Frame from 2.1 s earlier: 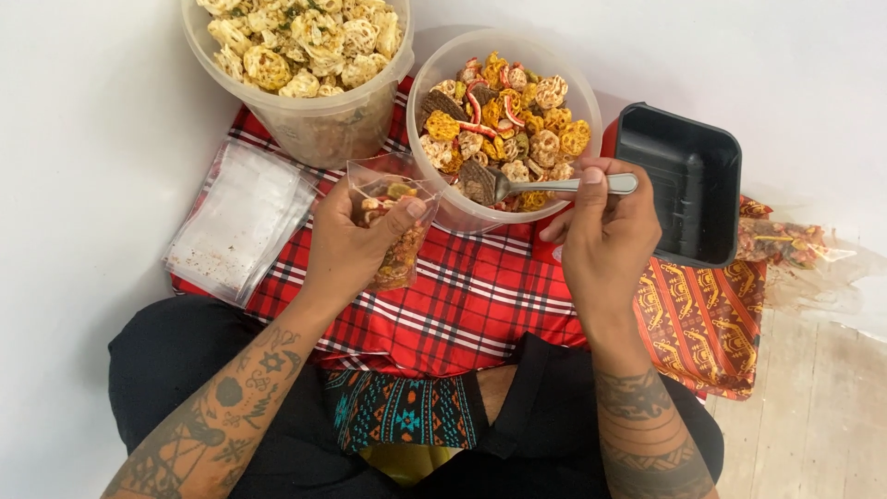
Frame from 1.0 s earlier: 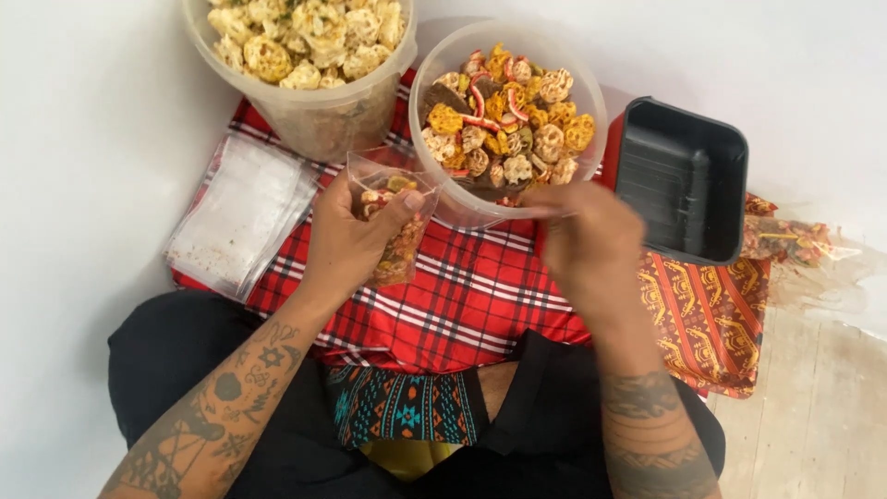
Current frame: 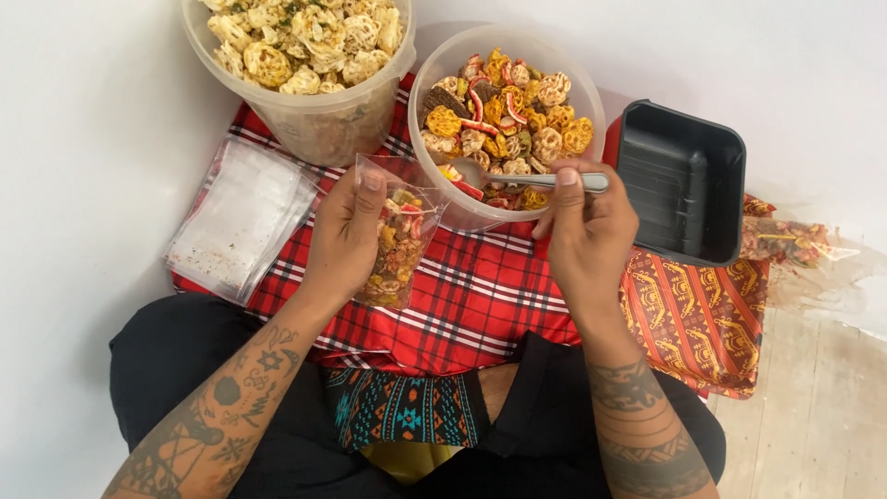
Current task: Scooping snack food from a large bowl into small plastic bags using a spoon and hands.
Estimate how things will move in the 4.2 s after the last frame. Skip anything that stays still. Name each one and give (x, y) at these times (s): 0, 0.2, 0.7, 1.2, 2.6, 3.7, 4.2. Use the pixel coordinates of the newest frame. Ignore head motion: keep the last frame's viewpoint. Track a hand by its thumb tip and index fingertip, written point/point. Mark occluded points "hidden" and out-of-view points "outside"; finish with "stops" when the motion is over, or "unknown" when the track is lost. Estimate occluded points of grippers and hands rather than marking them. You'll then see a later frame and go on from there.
metal spoon: (527, 179) (535, 181) (572, 172) (566, 185) (522, 244) (548, 190) (522, 196)
small clear bag of mixed snacks: (396, 238) (399, 238) (414, 256) (418, 262) (414, 250) (398, 233) (387, 234)
left hand: (375, 170)/(411, 186) (372, 170)/(408, 186) (386, 186)/(433, 207) (389, 191)/(434, 215) (376, 181)/(431, 215) (350, 173)/(402, 200) (384, 168)/(408, 172)
right hand: (575, 172)/(556, 166) (589, 171)/(569, 165) (640, 164)/(627, 153) (636, 166)/(618, 157) (544, 242)/(528, 245) (586, 189)/(560, 182) (508, 212)/(577, 172)

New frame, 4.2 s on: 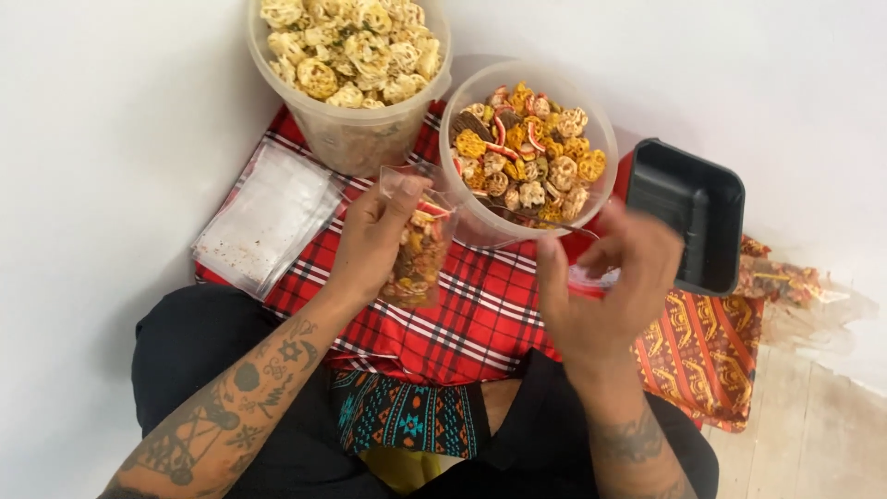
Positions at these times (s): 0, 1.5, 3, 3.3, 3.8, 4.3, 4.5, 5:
small clear bag of mixed snacks: (419, 243) (440, 252) (430, 271) (437, 271) (425, 268) (432, 262) stops
left hand: (424, 181)/(442, 187) (445, 220)/(450, 206) (429, 208)/(434, 220) (455, 221)/(454, 217) (439, 213)/(440, 227) (436, 206)/(438, 223) (440, 214)/(440, 229) (454, 220)/(454, 229)
right hand: (538, 230)/(605, 198) (469, 229)/(454, 214) (430, 225)/(432, 233) (454, 221)/(455, 232) (438, 230)/(448, 223) (465, 235)/(456, 228) (465, 234)/(460, 230) (454, 244)/(456, 237)

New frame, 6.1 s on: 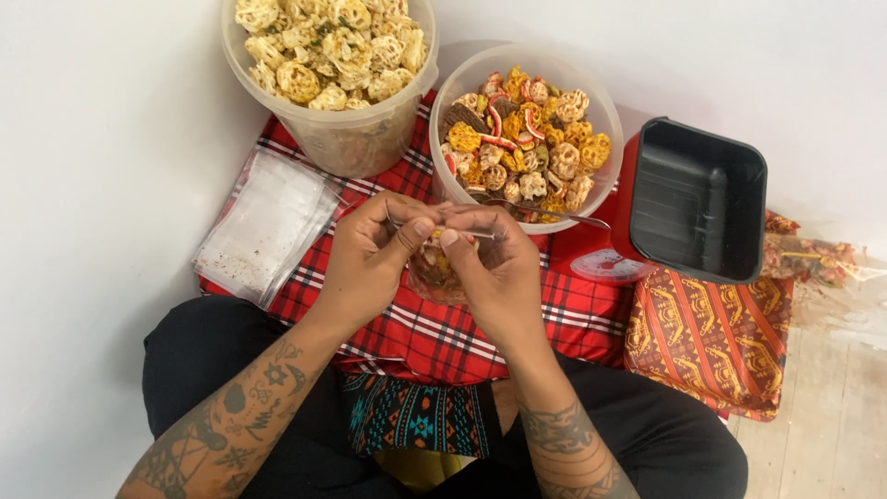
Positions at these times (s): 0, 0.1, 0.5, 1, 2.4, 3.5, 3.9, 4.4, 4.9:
small clear bag of mixed snacks: (438, 258) (439, 261) (442, 261) (419, 235) (835, 273) (744, 243) (779, 247) stops
left hand: (431, 220)/(433, 222) (437, 223)/(440, 222) (418, 220)/(421, 219) (375, 182)/(377, 175) (735, 301)/(729, 249) (661, 275)/(651, 277) (696, 309)/(710, 277) (438, 286)/(446, 275) (297, 238)/(259, 185)
right hand: (439, 236)/(446, 224) (443, 233)/(444, 227) (463, 229)/(460, 221) (394, 300)/(407, 246) (762, 263)/(771, 262) (694, 247)/(698, 260) (767, 272)/(750, 270) outside/(865, 353) (384, 329)/(380, 314)

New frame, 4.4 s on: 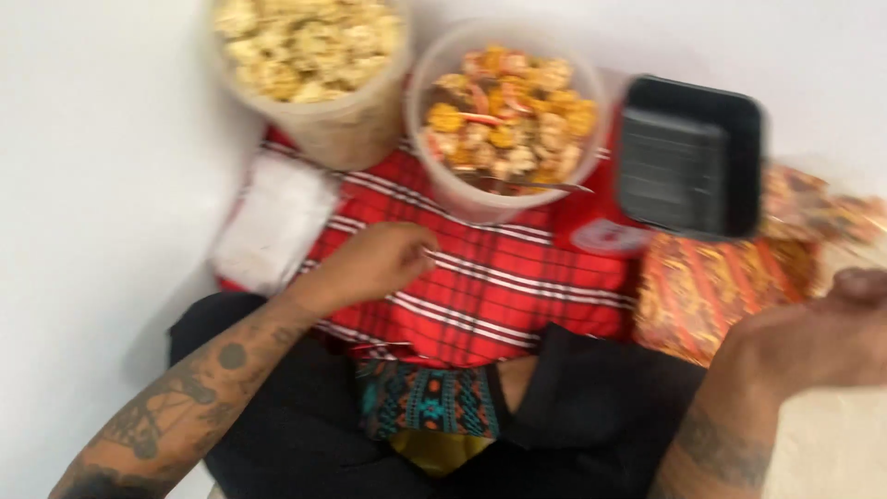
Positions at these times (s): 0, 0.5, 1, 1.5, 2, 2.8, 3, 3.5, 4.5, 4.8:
metal spoon: (527, 184) (527, 184) (527, 184) (527, 184) (527, 184) (527, 184) (527, 184) (527, 184) (520, 186) (573, 160)
small clear zip bag: hidden (283, 221) (271, 215) (370, 221) (396, 247) (415, 265) (417, 266) (396, 246) (384, 239) (402, 231)
left hand: (421, 266)/(430, 255) (295, 234)/(257, 188) (290, 217)/(256, 194) (337, 224)/(362, 218) (371, 218)/(374, 207) (392, 233)/(402, 236) (429, 316)/(407, 235) (422, 272)/(377, 172) (418, 262)/(391, 172) (437, 269)/(408, 163)
right hand: outside/(863, 294) (369, 309)/(364, 295) (359, 282)/(353, 271) (386, 238)/(380, 213) (409, 250)/(406, 242) (434, 243)/(423, 237) (437, 240)/(429, 237) (451, 220)/(439, 224) (532, 182)/(527, 172) (620, 175)/(615, 167)

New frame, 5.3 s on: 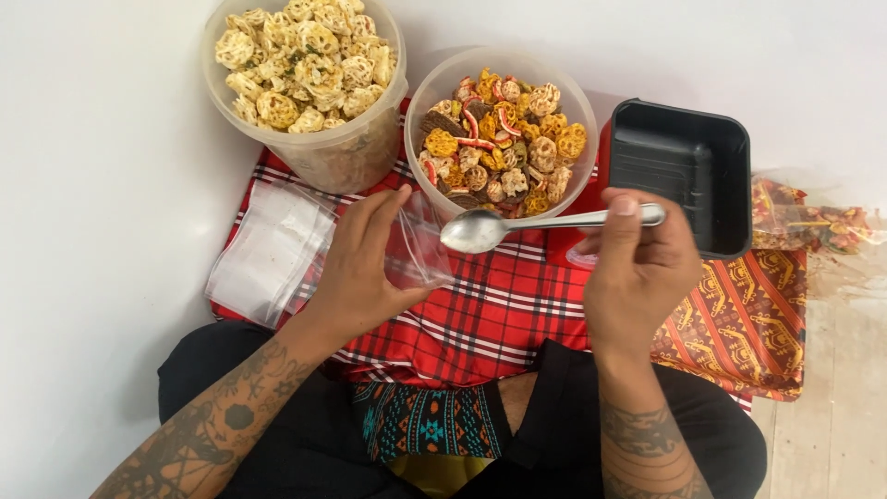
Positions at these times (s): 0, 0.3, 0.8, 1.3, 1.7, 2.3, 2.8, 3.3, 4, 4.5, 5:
metal spoon: (552, 222) (457, 245) (469, 231) (545, 198) (509, 185) (537, 198) (527, 189) (522, 190) (524, 198) (506, 200) (532, 185)
small clear zip bag: (416, 249) (427, 257) (397, 255) (375, 266) (376, 262) (393, 255) (392, 254) (393, 255) (392, 253) (396, 253) (361, 255)
left hand: (439, 285)/(408, 188) (441, 284)/(430, 199) (430, 269)/(427, 204) (402, 228)/(399, 199) (405, 234)/(401, 202) (432, 265)/(418, 214) (432, 264)/(417, 216) (434, 265)/(417, 214) (432, 267)/(415, 212) (439, 275)/(414, 208) (382, 239)/(388, 206)
right hand: (619, 200)/(609, 197) (485, 242)/(480, 237) (509, 231)/(503, 231) (568, 183)/(559, 178) (515, 167)/(509, 168) (577, 167)/(563, 164) (582, 171)/(565, 163) (568, 179)/(557, 167) (578, 177)/(564, 166) (527, 195)/(518, 182) (556, 192)/(544, 184)

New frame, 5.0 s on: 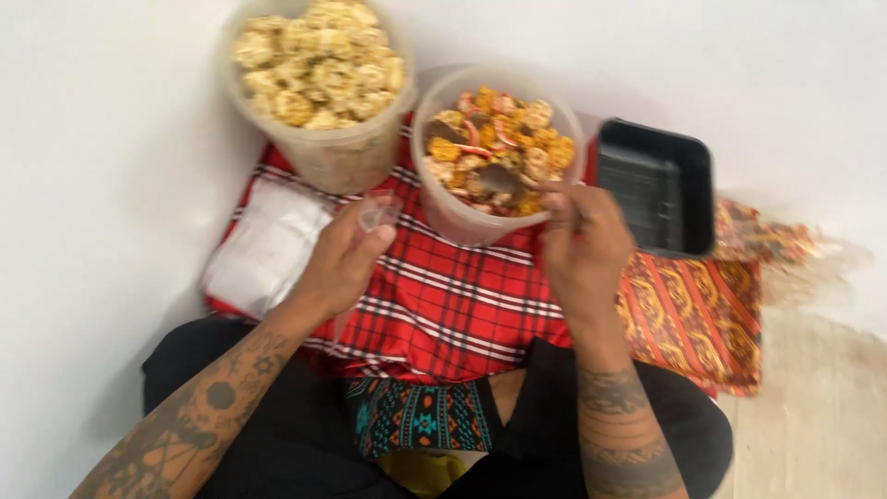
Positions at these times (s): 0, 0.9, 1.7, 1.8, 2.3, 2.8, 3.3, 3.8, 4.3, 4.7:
metal spoon: (534, 186) (467, 116) (431, 80) (435, 84) (409, 64) (399, 77) (424, 82) (435, 72) (538, 142) (478, 197)
small clear zip bag: (366, 247) (291, 177) (288, 205) (289, 203) (310, 213) (305, 210) (305, 211) (314, 201) (397, 205) (427, 230)
pale round cracker: hidden hidden (366, 97) (365, 103) (342, 112) (345, 117) (355, 116) (358, 103) (447, 180) (420, 227)
left hand: (389, 231)/(392, 203) (309, 133)/(293, 118) (314, 181)/(312, 155) (313, 182)/(311, 156) (336, 180)/(340, 161) (334, 178)/(333, 165) (335, 175)/(332, 170) (358, 201)/(345, 178) (421, 216)/(390, 145) (443, 240)/(427, 171)
right hand: (556, 192)/(544, 186) (515, 110)/(499, 106) (460, 59)/(455, 52) (471, 59)/(463, 52) (430, 35)/(427, 39) (417, 41)/(416, 52) (454, 38)/(445, 43) (471, 35)/(459, 34) (583, 104)/(569, 104) (504, 175)/(494, 170)

